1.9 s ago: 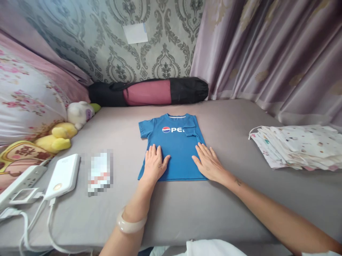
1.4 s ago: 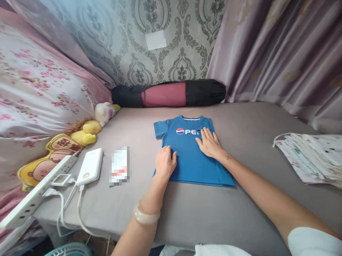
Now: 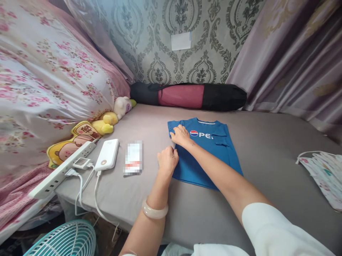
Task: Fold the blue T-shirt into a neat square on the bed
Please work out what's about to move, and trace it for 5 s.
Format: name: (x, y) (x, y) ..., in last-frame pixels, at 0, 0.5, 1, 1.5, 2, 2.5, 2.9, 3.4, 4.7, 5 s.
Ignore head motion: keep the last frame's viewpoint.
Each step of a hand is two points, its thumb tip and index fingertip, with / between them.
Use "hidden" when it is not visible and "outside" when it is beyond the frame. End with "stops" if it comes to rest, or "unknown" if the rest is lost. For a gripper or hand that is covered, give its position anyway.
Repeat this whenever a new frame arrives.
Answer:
blue Pepsi T-shirt: (204, 154) (204, 154) (206, 153) (209, 154) stops
left hand: (175, 150)/(174, 153) (176, 150)/(176, 153) (180, 154)/(180, 154) (190, 156)/(189, 158) (196, 161)/(191, 160) (190, 160)/(191, 161) (193, 160)/(193, 162) (198, 162)/(195, 151) (200, 160)/(193, 149) (199, 158)/(193, 149)
right hand: (172, 133)/(174, 132) (172, 134)/(171, 133) (190, 129)/(188, 130) (197, 134)/(195, 134) (195, 132)/(192, 125) (201, 129)/(199, 132) (203, 129)/(204, 128) (190, 129)/(193, 126) (195, 118)/(192, 117) (202, 124)/(201, 122)

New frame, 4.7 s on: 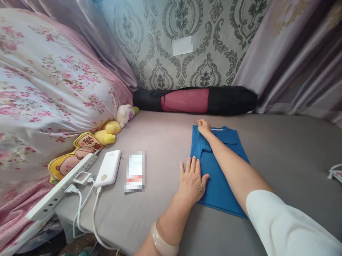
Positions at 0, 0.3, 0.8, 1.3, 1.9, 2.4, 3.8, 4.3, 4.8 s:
left hand: (209, 175)/(200, 160) (208, 173)/(200, 161) (207, 176)/(201, 162) (211, 179)/(200, 162) (182, 154)/(186, 155) (178, 156)/(179, 154) (180, 157)/(183, 155) (191, 163)/(196, 160) (191, 163)/(196, 161)
right hand: (200, 124)/(197, 123) (209, 131)/(207, 128) (214, 133)/(215, 130) (190, 133)/(193, 128) (190, 137)/(195, 131) (191, 145)/(195, 137) (191, 165)/(185, 162) (212, 132)/(213, 134) (213, 134)/(213, 133)

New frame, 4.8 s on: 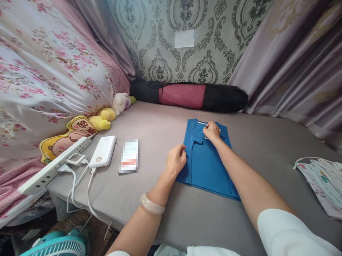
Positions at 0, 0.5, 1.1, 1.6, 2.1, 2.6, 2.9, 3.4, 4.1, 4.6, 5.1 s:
left hand: (183, 151)/(188, 149) (183, 151)/(188, 150) (184, 151)/(189, 150) (185, 152)/(189, 151) (185, 152)/(189, 152) (185, 153)/(189, 152) (191, 154)/(190, 147) (199, 165)/(193, 151) (190, 159)/(189, 159) (192, 157)/(192, 159) (199, 162)/(192, 150)
right hand: (205, 128)/(205, 126) (197, 130)/(193, 123) (186, 125)/(191, 121) (185, 126)/(190, 123) (185, 130)/(190, 125) (186, 136)/(190, 130) (193, 137)/(196, 131) (216, 154)/(221, 146) (228, 166)/(226, 162) (228, 166)/(224, 161) (222, 165)/(227, 154)

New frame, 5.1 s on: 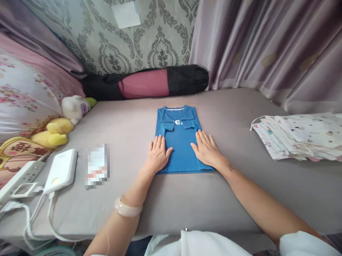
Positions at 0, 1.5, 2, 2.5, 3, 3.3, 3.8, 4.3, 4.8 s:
blue Pepsi T-shirt: (180, 140) (179, 139) (179, 138) (179, 134) stops
left hand: (171, 148)/(165, 138) (169, 173)/(169, 168) (167, 162)/(169, 162) (159, 157)/(162, 154) (156, 149)/(156, 150) (156, 149)/(155, 148) (175, 156)/(177, 144) (179, 160)/(178, 147) (172, 154)/(168, 143)
right hand: (193, 144)/(197, 133) (197, 173)/(197, 168) (196, 171)/(195, 166) (204, 157)/(201, 155) (203, 146)/(203, 146) (205, 146)/(204, 144) (184, 161)/(180, 147) unknown

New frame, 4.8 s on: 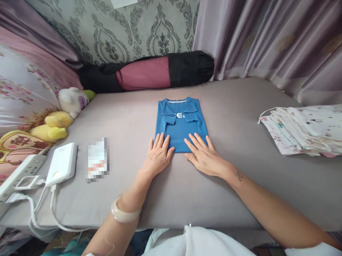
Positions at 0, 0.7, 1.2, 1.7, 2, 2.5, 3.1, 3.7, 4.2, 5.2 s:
blue Pepsi T-shirt: (181, 125) (181, 125) (181, 125) (181, 125) (182, 126) (181, 125) (181, 124) (183, 146) (183, 139) (182, 127)
left hand: (173, 149)/(169, 137) (171, 146)/(166, 135) (168, 144)/(162, 135) (180, 153)/(179, 146) (177, 151)/(179, 149) (171, 151)/(178, 143) (155, 149)/(166, 138) (149, 173)/(166, 167) (159, 141)/(162, 141) (159, 118)/(160, 118)
right hand: (186, 155)/(185, 140) (191, 147)/(195, 132) (195, 143)/(201, 131) (187, 156)/(183, 142) (187, 157)/(182, 145) (202, 145)/(193, 136) (212, 145)/(197, 135) (229, 172)/(205, 164) (210, 142)/(212, 147) (202, 113)/(202, 114)

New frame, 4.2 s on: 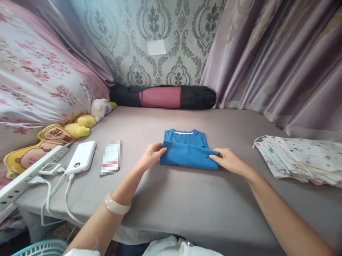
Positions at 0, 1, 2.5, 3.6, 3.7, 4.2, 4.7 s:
blue Pepsi T-shirt: (188, 150) (186, 141) stops
left hand: (168, 148)/(170, 149) (168, 131)/(169, 131) (185, 137)/(183, 131) unknown
right hand: (210, 155)/(212, 161) (204, 132)/(204, 133) (187, 138)/(186, 131) (189, 138)/(188, 132) unknown

